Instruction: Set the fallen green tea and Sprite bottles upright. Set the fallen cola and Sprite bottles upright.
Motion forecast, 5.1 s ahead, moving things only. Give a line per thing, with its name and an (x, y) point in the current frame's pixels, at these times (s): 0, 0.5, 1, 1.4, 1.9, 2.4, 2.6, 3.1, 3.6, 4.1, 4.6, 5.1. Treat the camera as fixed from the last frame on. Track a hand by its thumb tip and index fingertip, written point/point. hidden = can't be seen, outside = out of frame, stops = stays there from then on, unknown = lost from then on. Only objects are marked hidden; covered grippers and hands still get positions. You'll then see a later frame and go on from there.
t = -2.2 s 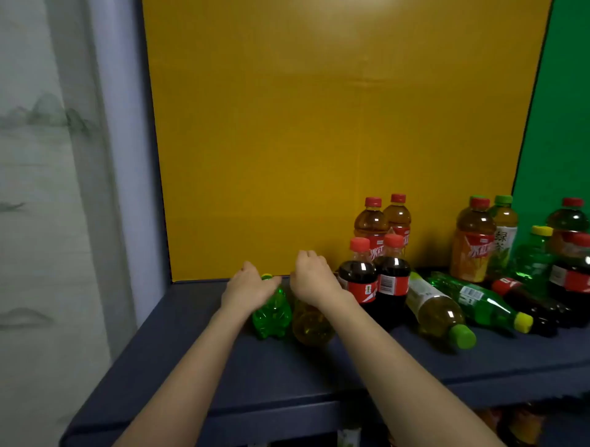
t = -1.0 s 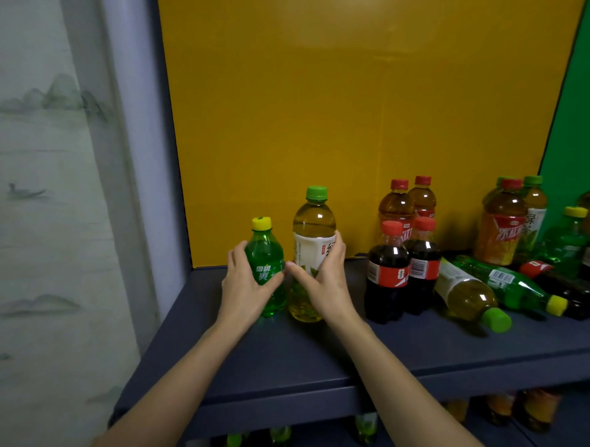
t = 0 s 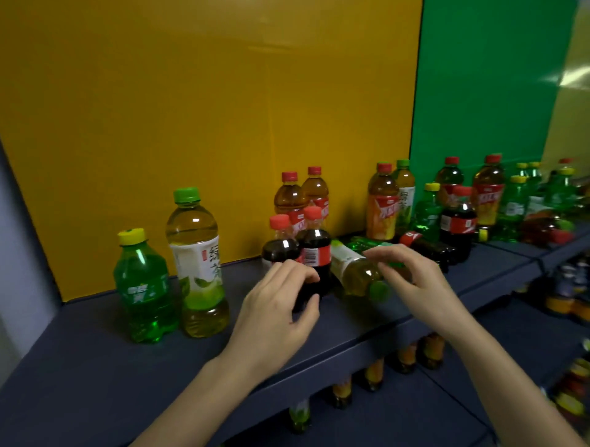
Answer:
green tea bottle: (353, 268) (353, 268) (357, 268) (371, 258) (359, 222) (346, 223) stops
small green Sprite bottle: (380, 251) (380, 251) (391, 259) (397, 244) (390, 238) (384, 236) stops
small cola bottle: (426, 249) (426, 249) (426, 249) (426, 249) (426, 249) (426, 249) (426, 249) (426, 249) (428, 250) (414, 255) (424, 237) (433, 229)
small green Sprite bottle: hidden (476, 230) (476, 230) (476, 230) (476, 230) (476, 230) (476, 230) (476, 230) (476, 230) (462, 235) (475, 220) (455, 215)
left hand: (316, 293)/(318, 281) (341, 290)/(374, 249) (352, 295)/(377, 260) (383, 276)/(381, 237) (377, 207)/(341, 190) (358, 197)/(320, 195) (358, 199)/(327, 183) (449, 222)/(446, 223) (431, 226)/(413, 231) (440, 232)/(398, 242) (444, 223)/(409, 218) (459, 232)/(431, 211)
right hand: (376, 263)/(361, 254) (419, 240)/(395, 230) (397, 254)/(377, 258) (412, 257)/(382, 230) (393, 232)/(377, 215) (392, 234)/(378, 206) (404, 233)/(391, 207) (501, 212)/(493, 206) (482, 213)/(463, 212) (459, 225)/(445, 232) (486, 230)/(458, 204) (460, 208)/(446, 192)

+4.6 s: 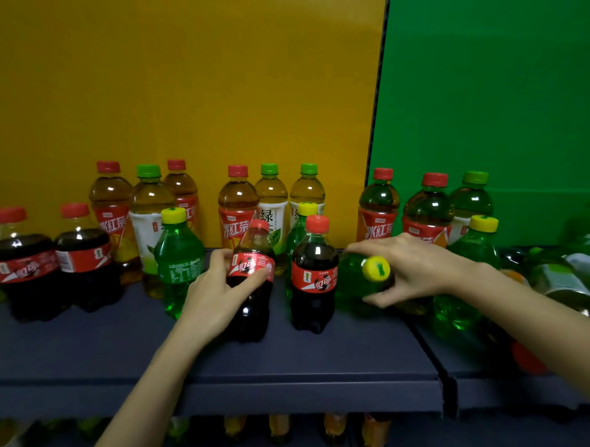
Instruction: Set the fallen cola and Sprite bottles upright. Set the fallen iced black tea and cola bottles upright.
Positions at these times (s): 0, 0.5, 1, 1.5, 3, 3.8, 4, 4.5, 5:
small green Sprite bottle: (360, 276) (349, 260) stops
iced black tea bottle: (514, 288) (514, 288) (514, 288) (514, 288) (530, 310) (552, 275) (535, 271) (524, 266) (524, 266)
small cola bottle: hidden hidden hidden hidden (482, 244) (496, 247) stops
left hand: (269, 267)/(239, 248) (268, 288)/(234, 244) (259, 279)/(251, 254) (469, 334)/(469, 330) outside/(541, 290) outside/(563, 211) outside/(536, 204) (584, 243)/(525, 195) outside
right hand: (361, 297)/(340, 243) (335, 250)/(346, 222) (405, 274)/(397, 261) (583, 285)/(566, 277) (463, 242)/(459, 221) (486, 237)/(487, 221) (487, 237)/(479, 217) (514, 235)/(505, 216) outside

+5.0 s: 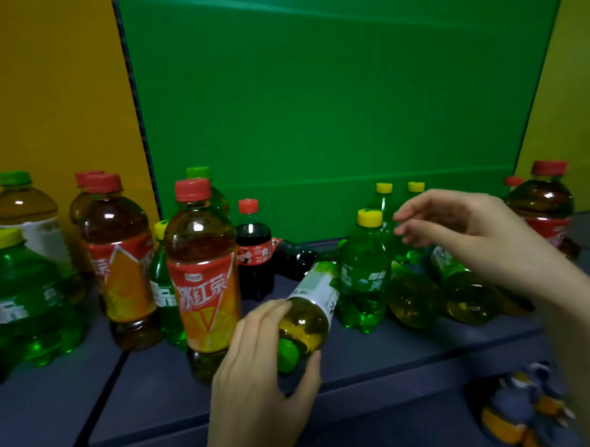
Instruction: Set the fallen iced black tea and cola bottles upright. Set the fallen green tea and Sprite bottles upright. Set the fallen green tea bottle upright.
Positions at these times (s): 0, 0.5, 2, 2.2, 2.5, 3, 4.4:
green tea bottle: (310, 309) (311, 308) (288, 254) stops
small cola bottle: (293, 258) (293, 258) hidden (302, 236) (307, 229) stops
green tea bottle: (409, 293) (409, 293) (409, 293) (409, 293) (409, 293) (409, 293) (385, 274)
left hand: (319, 352)/(299, 300) (349, 348)/(294, 293) (321, 216)/(276, 188) (324, 214)/(266, 183) (327, 232)/(315, 211) (473, 282)/(457, 266) (413, 250)/(369, 247)
right hand: (403, 226)/(392, 224) (325, 227)/(319, 228) unknown

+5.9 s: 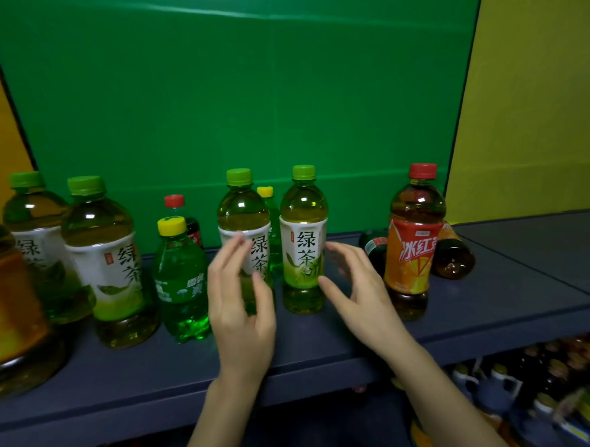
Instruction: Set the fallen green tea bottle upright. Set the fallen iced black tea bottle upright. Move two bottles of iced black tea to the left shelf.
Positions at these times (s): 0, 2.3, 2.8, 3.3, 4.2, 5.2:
small cola bottle: (374, 247) hidden hidden (412, 211) hidden hidden
iced black tea bottle: (450, 251) (457, 213) (451, 215) (455, 214) (464, 211) (13, 357)
iced black tea bottle: (415, 241) (415, 241) (415, 241) (415, 241) (362, 240) outside
right hand: (316, 275)/(321, 238) (445, 226)/(461, 200) (440, 231)/(454, 199) (460, 237)/(471, 204) (465, 221)/(445, 202) outside

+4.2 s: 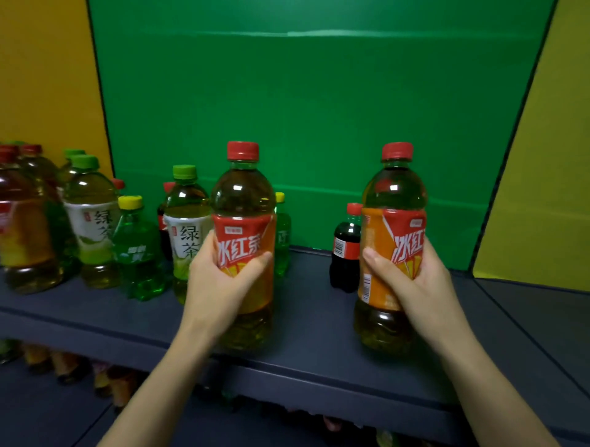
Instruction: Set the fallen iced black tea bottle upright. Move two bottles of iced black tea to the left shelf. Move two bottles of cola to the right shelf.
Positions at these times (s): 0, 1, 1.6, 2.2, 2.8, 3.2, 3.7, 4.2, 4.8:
iced black tea bottle: (392, 249) outside outside outside outside outside outside stops
iced black tea bottle: (243, 247) outside outside outside outside outside outside stops
left hand: (280, 257)/(252, 230) outside outside outside outside outside outside outside outside
right hand: (362, 256)/(376, 233) outside outside outside outside outside outside outside outside

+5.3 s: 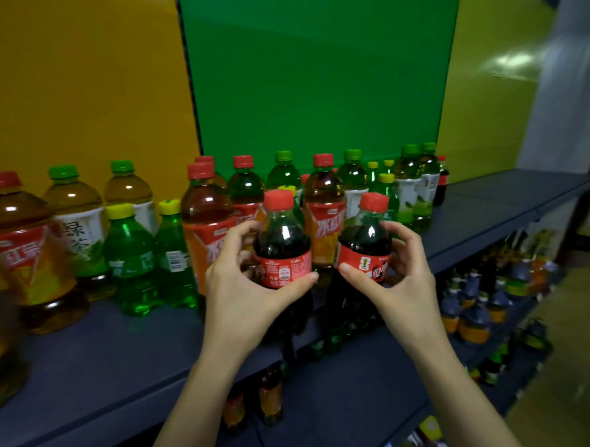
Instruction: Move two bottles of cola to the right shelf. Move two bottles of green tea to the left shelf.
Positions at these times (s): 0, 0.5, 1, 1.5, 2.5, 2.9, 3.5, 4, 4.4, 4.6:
small cola bottle: (283, 265) (375, 245) (374, 234) (373, 221) stops
green tea bottle: (407, 187) (407, 187) (407, 187) (407, 187) (407, 187) (402, 193) (450, 185) (446, 219) (394, 275) (340, 327)
green tea bottle: (427, 184) (427, 184) (427, 184) (427, 184) (427, 184) (431, 185) (483, 174) (473, 187) (432, 219) (396, 241)
small cola bottle: (364, 261) (425, 237) (410, 223) (397, 215) (389, 216) stops
left hand: (322, 284)/(275, 222) (406, 257)/(371, 213) (403, 240)/(366, 204) (399, 223)/(362, 193) (437, 204)/(412, 178) (418, 204)/(395, 197) (473, 194)/(441, 185) (468, 226)/(432, 221) (428, 278)/(371, 278) (385, 324)/(318, 331)
right hand: (340, 270)/(375, 220) (410, 245)/(433, 203) (400, 229)/(419, 194) (398, 222)/(406, 189) (419, 201)/(422, 178) (417, 203)/(417, 190) (477, 193)/(457, 181) (478, 212)/(439, 197) (445, 254)/(392, 226) (409, 283)/(354, 245)

